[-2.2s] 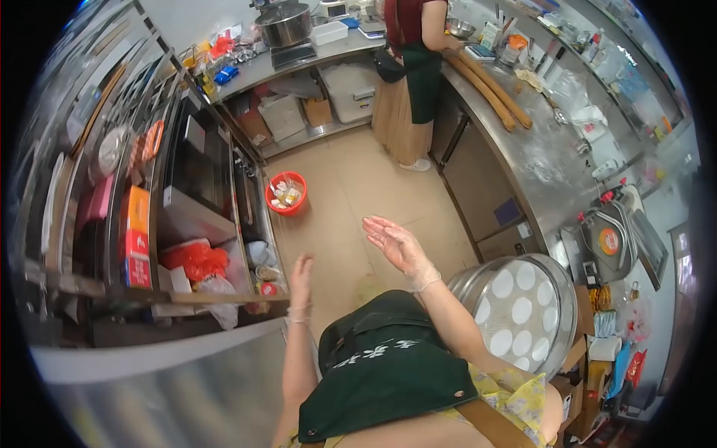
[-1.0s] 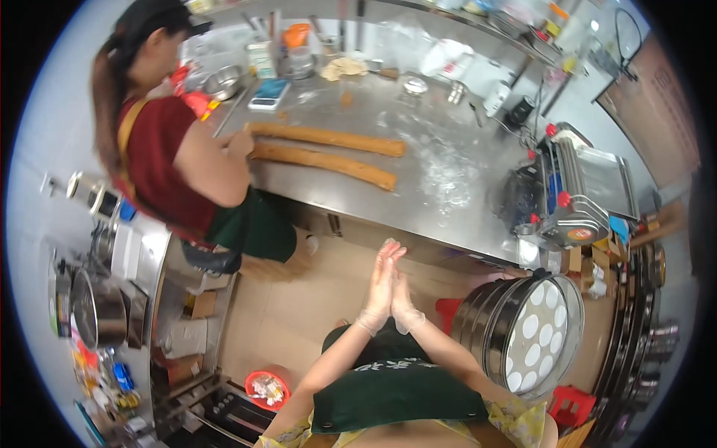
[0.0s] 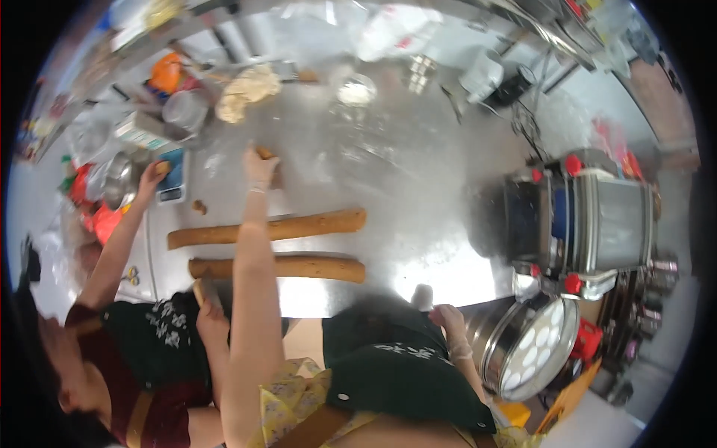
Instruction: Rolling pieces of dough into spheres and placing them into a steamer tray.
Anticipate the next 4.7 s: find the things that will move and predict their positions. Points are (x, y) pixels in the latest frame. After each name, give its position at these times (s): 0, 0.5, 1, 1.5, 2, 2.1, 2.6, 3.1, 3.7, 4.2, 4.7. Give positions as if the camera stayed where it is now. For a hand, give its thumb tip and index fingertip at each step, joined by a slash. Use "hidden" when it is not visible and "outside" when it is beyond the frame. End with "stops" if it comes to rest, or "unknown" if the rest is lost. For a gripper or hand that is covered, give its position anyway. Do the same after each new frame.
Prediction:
brown dough portion: (264, 155) (321, 199) (411, 263) (431, 265) (428, 268) (429, 267) (426, 269) (435, 268) (437, 271) (432, 271) (426, 270)
left hand: (279, 160)/(255, 142) (328, 207)/(317, 191) (411, 270)/(403, 251) (421, 285)/(410, 255) (408, 283)/(407, 269) (416, 290)/(424, 280) (407, 274)/(409, 267) (429, 276)/(431, 270) (427, 271)/(432, 265) (421, 278)/(430, 261) (431, 278)/(423, 265)
right hand: (442, 306)/(435, 308) (427, 233)/(412, 231) (442, 243)/(433, 240) (426, 242)/(432, 244) (423, 241)/(431, 245) (422, 234)/(432, 237) (417, 239)/(421, 241) (431, 245)/(434, 243) (450, 251)/(446, 253) (437, 251)/(441, 245) (434, 243)/(437, 242)

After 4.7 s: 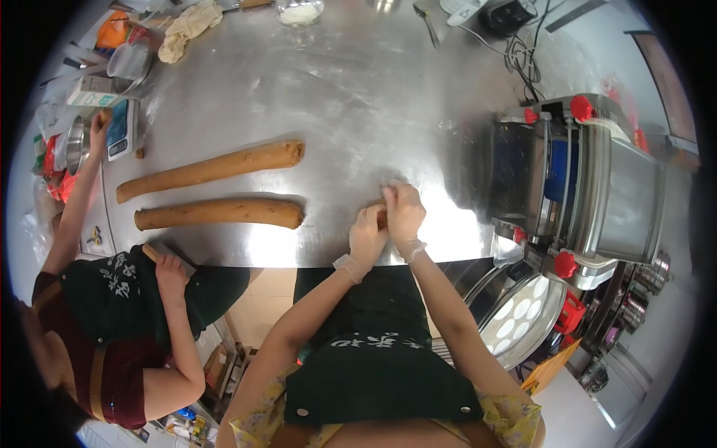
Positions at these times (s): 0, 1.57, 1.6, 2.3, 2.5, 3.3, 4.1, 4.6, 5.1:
brown dough portion: (383, 218) (405, 209) (403, 209) (400, 222) (404, 216) (399, 221) (392, 213) (400, 213) (402, 212)
left hand: (393, 228)/(384, 212) (399, 218)/(398, 212) (399, 217)/(399, 210) (392, 237)/(398, 227) (393, 235)/(397, 226) (384, 223)/(398, 202) (396, 223)/(392, 209) (400, 221)/(401, 211) (397, 225)/(395, 209)
right hand: (397, 186)/(402, 185) (414, 186)/(418, 192) (414, 186)/(418, 192) (415, 197)/(418, 195) (416, 196)/(419, 197) (415, 205)/(416, 199) (389, 175)/(399, 190) (404, 181)/(407, 198) (415, 181)/(416, 191)

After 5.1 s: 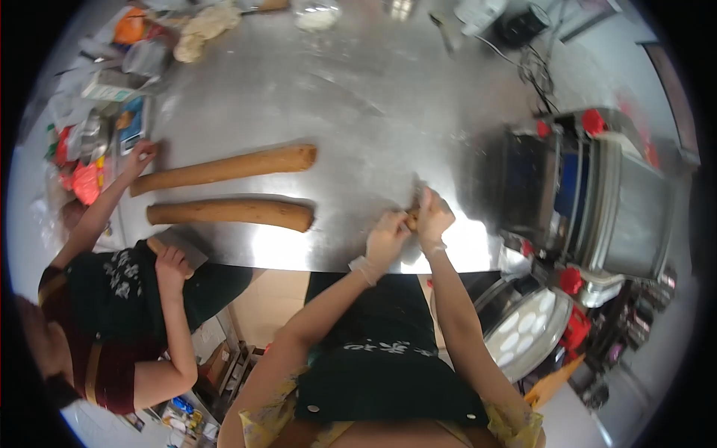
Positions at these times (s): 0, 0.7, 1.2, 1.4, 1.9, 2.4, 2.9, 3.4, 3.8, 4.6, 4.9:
brown dough portion: (412, 221) (420, 220) (426, 220) (426, 222) (427, 221) (408, 218) (408, 218) (408, 218) (419, 220) stops
small brown dough scrap: (161, 145) (161, 145) (161, 145) (164, 144) (174, 138) (289, 159) (294, 179) (191, 134) (201, 129) stops
left hand: (407, 234)/(406, 218) (246, 139)/(243, 141) (178, 145)/(167, 146) (183, 142)/(171, 143) (189, 138)/(187, 137) (316, 172)/(312, 154) (325, 189)/(320, 172) (204, 133)/(200, 122) (356, 199)/(365, 181) (402, 233)/(404, 223) (408, 234)/(410, 228)
right hand: (427, 191)/(428, 201) (437, 186)/(437, 198) (443, 189)/(442, 201) (445, 191)/(443, 203) (441, 188)/(440, 199) (322, 170)/(326, 153) (332, 183)/(330, 174) (431, 197)/(429, 188) (426, 220)/(425, 216) (429, 197)/(432, 202) (429, 204)/(431, 211)

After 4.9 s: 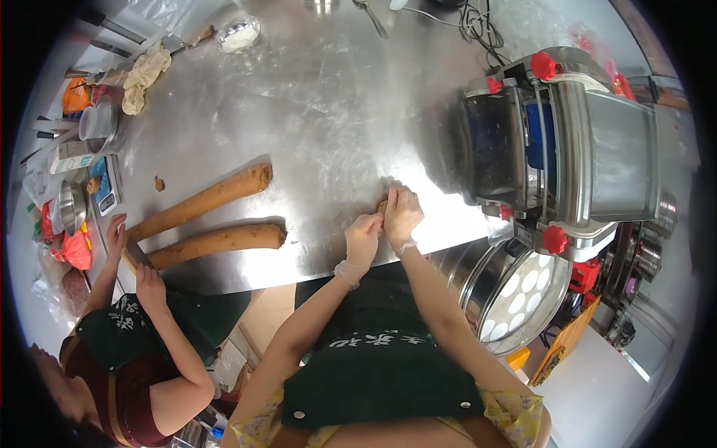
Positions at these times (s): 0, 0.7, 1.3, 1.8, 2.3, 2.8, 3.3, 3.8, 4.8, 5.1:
brown dough portion: (383, 211) (395, 209) (403, 218) (391, 217) (379, 216) (367, 213) (381, 211) (398, 209) (407, 221) (401, 207)
left hand: (379, 223)/(380, 216) (386, 212)/(392, 204) (389, 219)/(400, 211) (371, 228)/(385, 207) (386, 236)/(383, 224) (384, 224)/(378, 212) (392, 223)/(390, 212) (393, 225)/(395, 213) (396, 233)/(402, 212) (389, 215)/(395, 197)
right hand: (393, 188)/(397, 194) (398, 190)/(401, 193) (415, 206)/(409, 205) (394, 202)/(398, 195) (405, 208)/(400, 209) (366, 177)/(380, 190) (390, 181)/(395, 192) (407, 186)/(407, 198) (420, 200)/(418, 206) (409, 179)/(408, 188)

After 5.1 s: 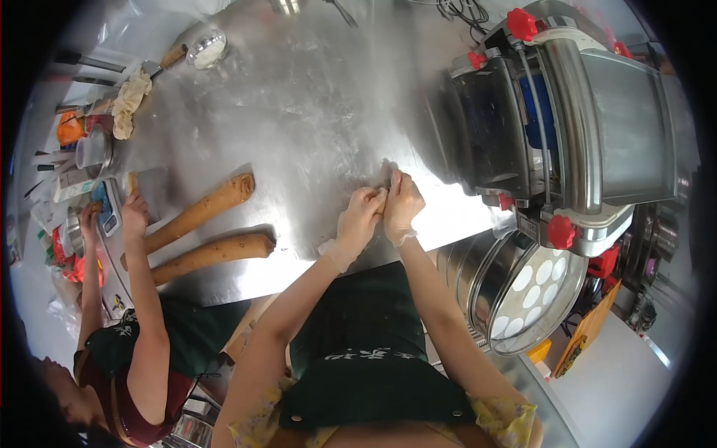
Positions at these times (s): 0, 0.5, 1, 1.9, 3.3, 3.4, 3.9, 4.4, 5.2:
brown dough portion: (382, 203) (377, 203) (381, 219) hidden (377, 226) (373, 221) (355, 209) (375, 198) (386, 211)
left hand: (379, 211)/(383, 191) (376, 216)/(381, 191) (374, 232)/(383, 209) (381, 248)/(388, 233) (385, 220)/(372, 176) (392, 223)/(383, 184) (366, 201)/(362, 171) (379, 185)/(374, 155) (410, 224)/(392, 173)
right hand: (397, 170)/(397, 180) (396, 176)/(398, 187) (396, 195)/(397, 206) (421, 225)/(415, 225) (384, 188)/(353, 188) (389, 183)/(348, 180) (380, 177)/(340, 175) (396, 172)/(370, 165) (388, 190)/(355, 186)

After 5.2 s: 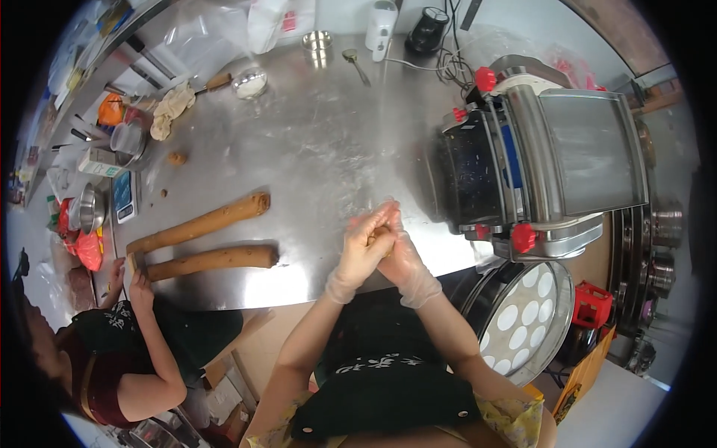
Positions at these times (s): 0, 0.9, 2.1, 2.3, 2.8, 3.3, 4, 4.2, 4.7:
brown dough portion: (380, 236) (354, 292) (378, 256) (378, 254) (376, 256) (373, 255) (370, 260) (369, 262) hidden
left hand: (399, 245)/(388, 207) (351, 282)/(355, 264) (371, 275)/(365, 237) (372, 268)/(369, 226) (369, 270)/(368, 236) (371, 260)/(369, 224) (375, 262)/(369, 224) (364, 267)/(356, 227) (377, 277)/(376, 238)
right hand: (384, 218)/(357, 214) (370, 274)/(355, 265) (402, 262)/(403, 238) (386, 270)/(392, 240) (392, 270)/(398, 229) (382, 267)/(382, 233) unknown

